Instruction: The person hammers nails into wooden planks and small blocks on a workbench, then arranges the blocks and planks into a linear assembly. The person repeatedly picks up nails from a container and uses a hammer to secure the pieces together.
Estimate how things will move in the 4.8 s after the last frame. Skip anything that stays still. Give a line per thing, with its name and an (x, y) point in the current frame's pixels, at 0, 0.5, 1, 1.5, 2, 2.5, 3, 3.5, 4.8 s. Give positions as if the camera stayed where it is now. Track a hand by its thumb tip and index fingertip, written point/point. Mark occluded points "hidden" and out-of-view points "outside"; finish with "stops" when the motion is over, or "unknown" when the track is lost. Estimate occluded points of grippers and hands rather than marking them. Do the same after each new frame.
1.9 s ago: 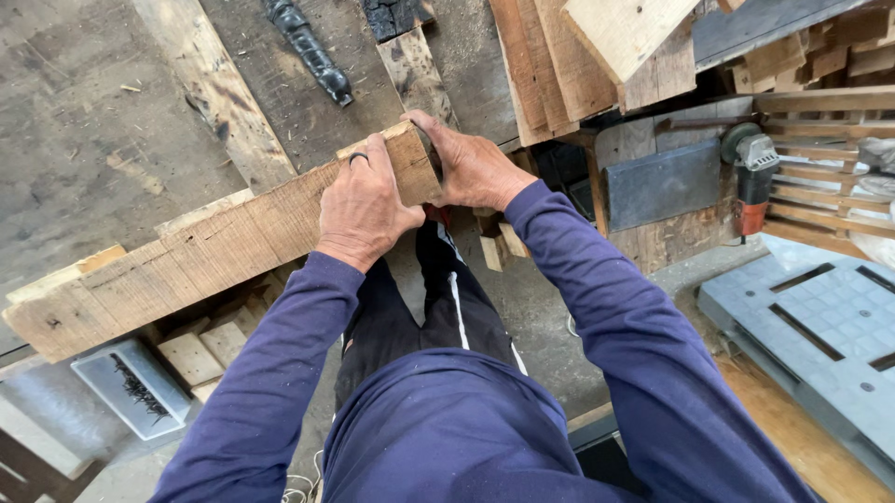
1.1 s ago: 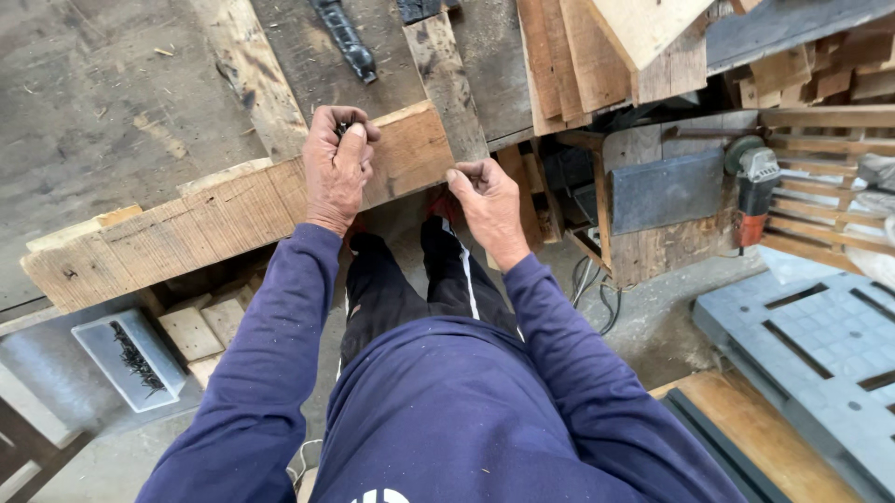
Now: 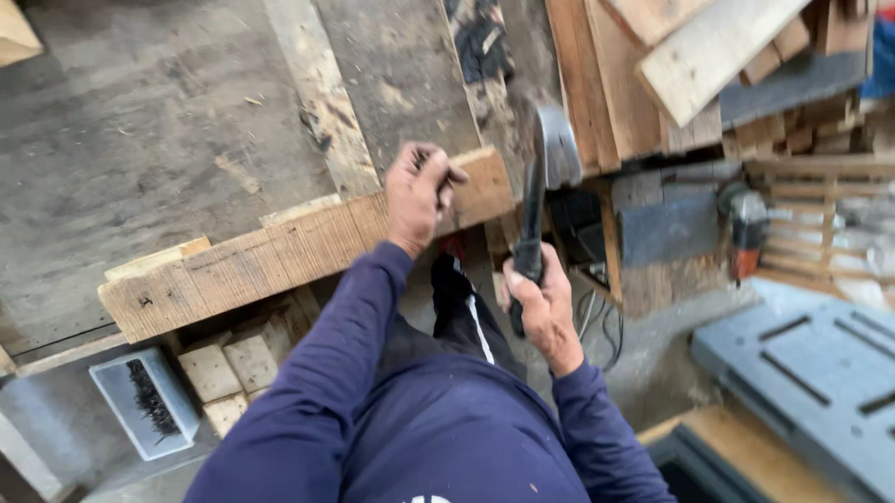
claw hammer with black handle: (533, 217) (515, 284) (517, 282) (539, 294) (521, 273) (550, 278) (538, 271) (526, 271) (515, 261)
handful of nails: (427, 162) (451, 188) (475, 180) (479, 194) (479, 192) (444, 150) (432, 144) (436, 136) (455, 178)
left hand: (441, 149)/(440, 153) (466, 178)/(470, 182) (492, 188)/(491, 178) (489, 199)/(499, 190) (486, 197)/(498, 189) (448, 144)/(456, 130) (440, 134)/(443, 131) (449, 138)/(450, 132) (472, 183)/(470, 173)
right hand: (510, 269)/(511, 248) (493, 333)/(493, 325) (495, 330)/(495, 327) (516, 342)/(513, 333) (510, 326)/(503, 332) (537, 316)/(526, 322) (522, 320)/(513, 325) (516, 310)/(511, 321) (506, 305)/(506, 302)

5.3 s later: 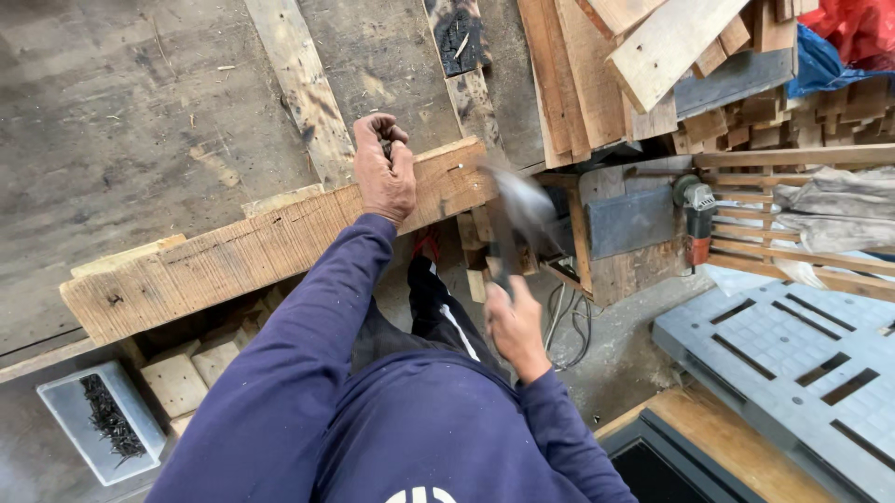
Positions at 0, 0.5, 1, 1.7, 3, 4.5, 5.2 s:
long wooden plank: (277, 243) (277, 243) (277, 243) (277, 243) (287, 226) (307, 221) (294, 227)
claw hammer with black handle: (503, 249) (493, 243) (531, 244) (485, 56) (485, 77) stops
pale wooden block with nail holes: (129, 256) (129, 256) (129, 256) (129, 256) (75, 241) (0, 218) (0, 218)
wooden block: (282, 200) (282, 200) (282, 200) (282, 200) (282, 200) (311, 190) (286, 193)
handful of nails: (386, 141) (387, 142) (386, 142) (377, 150) (107, 305) hidden (350, 257)
left hand: (395, 144)/(392, 122) (395, 143)/(394, 124) (394, 142)/(393, 126) (378, 131)/(387, 126) (121, 290)/(116, 285) (299, 262)/(268, 186) (337, 238)/(347, 219)
right hand: (486, 282)/(491, 286) (482, 275)/(479, 287) (502, 268)/(500, 278) (497, 120)/(507, 104) (133, 274)/(132, 202) (320, 255)/(303, 175) (410, 248)/(410, 226)

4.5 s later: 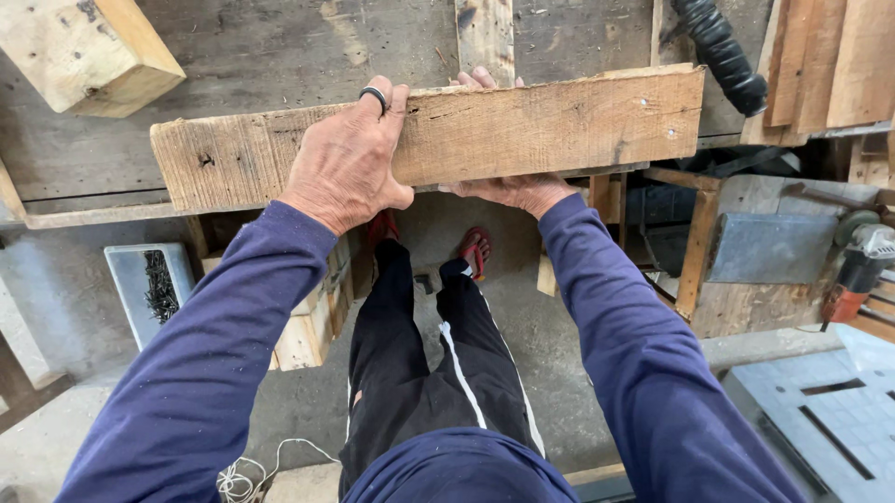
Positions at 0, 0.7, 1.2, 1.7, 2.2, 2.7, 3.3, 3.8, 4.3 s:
claw hammer with black handle: (710, 39) (710, 39) outside (661, 90) (519, 217) (519, 214) (531, 211) (542, 222) (532, 211)
wooden block: (454, 92) (424, 87) (424, 87) (424, 87) (424, 87) (424, 87) hidden hidden hidden
handful of nails: hidden (469, 198) (534, 131) (469, 147) (439, 160) (395, 158) (436, 99) (451, 113) (447, 119)
left hand: (401, 191)/(394, 83) (460, 170)/(479, 149) (512, 97)/(536, 86) (448, 121)/(455, 122) (440, 114)/(436, 121) (396, 105)/(403, 124) (460, 107)/(460, 94) (469, 118)/(471, 98) (466, 123)/(474, 106)
right hand: (426, 189)/(436, 81) (563, 202)/(578, 171) (674, 46)/(704, 7) (643, 181)/(642, 174) (500, 286)/(507, 292) (508, 278)/(519, 285) (521, 273)/(526, 285) (528, 291)/(530, 285) (529, 288)/(530, 293)

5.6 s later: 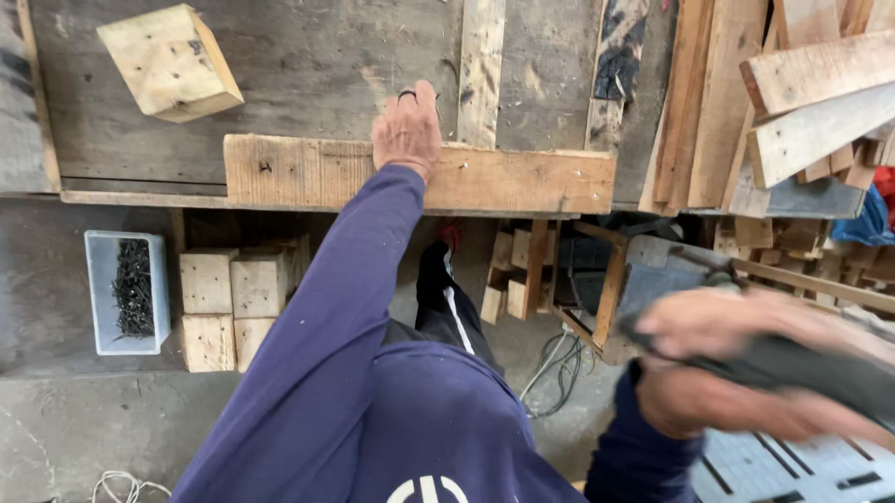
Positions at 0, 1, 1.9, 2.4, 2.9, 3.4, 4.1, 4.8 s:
claw hammer with black handle: (804, 374) (533, 217) (471, 252) (473, 250) (478, 264) (505, 271) (616, 374) (486, 240)
handful of nails: hidden hidden (400, 166) (406, 171) (409, 183) (381, 150) hidden hidden
left hand: (425, 103)/(424, 93) (435, 88)/(421, 93) (410, 160)/(415, 158) (421, 174)/(423, 167) (420, 185)/(423, 175) (401, 144)/(398, 136) (392, 115)/(359, 147) (400, 113)/(376, 132)
right hand: (789, 400)/(732, 342) (516, 274)/(509, 279) (462, 292)/(461, 304) (461, 298)/(461, 312) (468, 310)/(465, 316) (484, 326)/(482, 319) (505, 329)/(502, 299) (478, 290)/(476, 294)

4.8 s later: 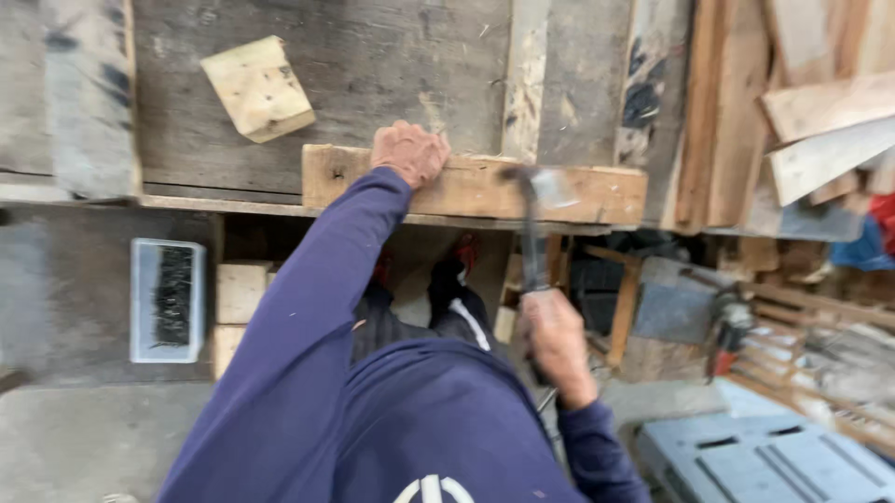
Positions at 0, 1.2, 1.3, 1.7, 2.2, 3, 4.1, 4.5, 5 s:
claw hammer with black handle: (531, 251) (555, 85) (548, 88) (556, 85) stops
pale wooden block with nail holes: (257, 89) (257, 89) (257, 89) (257, 89) (320, 154) (316, 162) (344, 141) stops
handful of nails: hidden (417, 149) (385, 159) hidden hidden hidden hidden hidden hidden
left hand: (452, 137)/(426, 153) (427, 132)/(418, 135) (393, 141)/(385, 144) (288, 203)/(310, 205) (335, 190)/(341, 207) (319, 189)/(306, 181) (317, 184)/(302, 155) (315, 176)/(320, 121) (314, 198)/(317, 128)
right hand: (528, 297)/(523, 302) (580, 120)/(595, 93) (573, 120)/(582, 89) (288, 72)/(271, 28) (333, 123)/(333, 122) (392, 263)/(373, 200) (336, 207)/(347, 176) stops

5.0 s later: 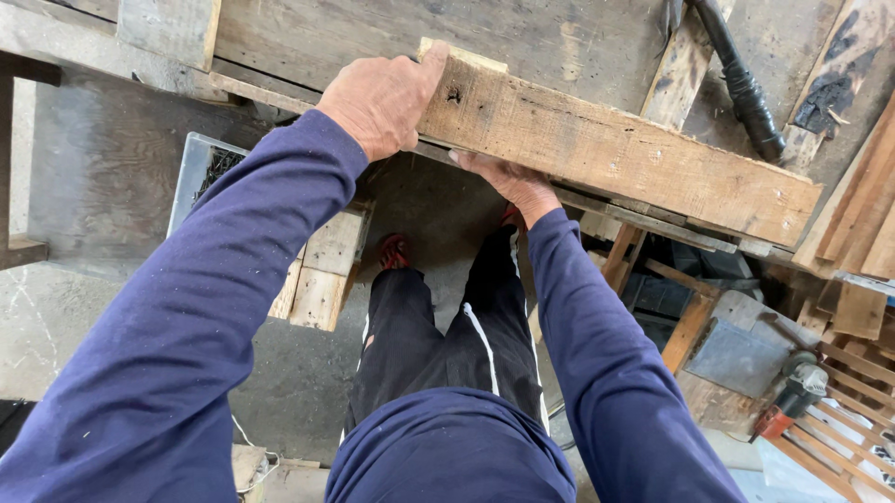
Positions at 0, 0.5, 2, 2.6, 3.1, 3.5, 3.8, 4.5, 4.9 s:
claw hammer with black handle: (731, 63) (731, 63) (572, 202) (533, 188) (524, 190) (559, 194) (560, 193) (588, 170) outside
handful of nails: hidden (392, 222) (455, 80) (442, 68) (400, 46) (448, 75) (457, 88) (403, 47) hidden
left hand: (405, 126)/(434, 37) (375, 207)/(379, 187) (480, 67)/(475, 59) (473, 53)/(477, 56) (439, 15)/(431, 18) (477, 66)/(472, 56) (485, 81)/(476, 66) (419, 27)/(420, 14) (399, 33)/(381, 46)
right hand: (427, 144)/(448, 115) (530, 233)/(532, 207) (565, 265)/(564, 259) (518, 252)/(523, 261) (518, 253)/(525, 259) (553, 252)/(551, 255) (561, 251)/(558, 257) (584, 236)/(575, 239) (890, 296)/(747, 225)

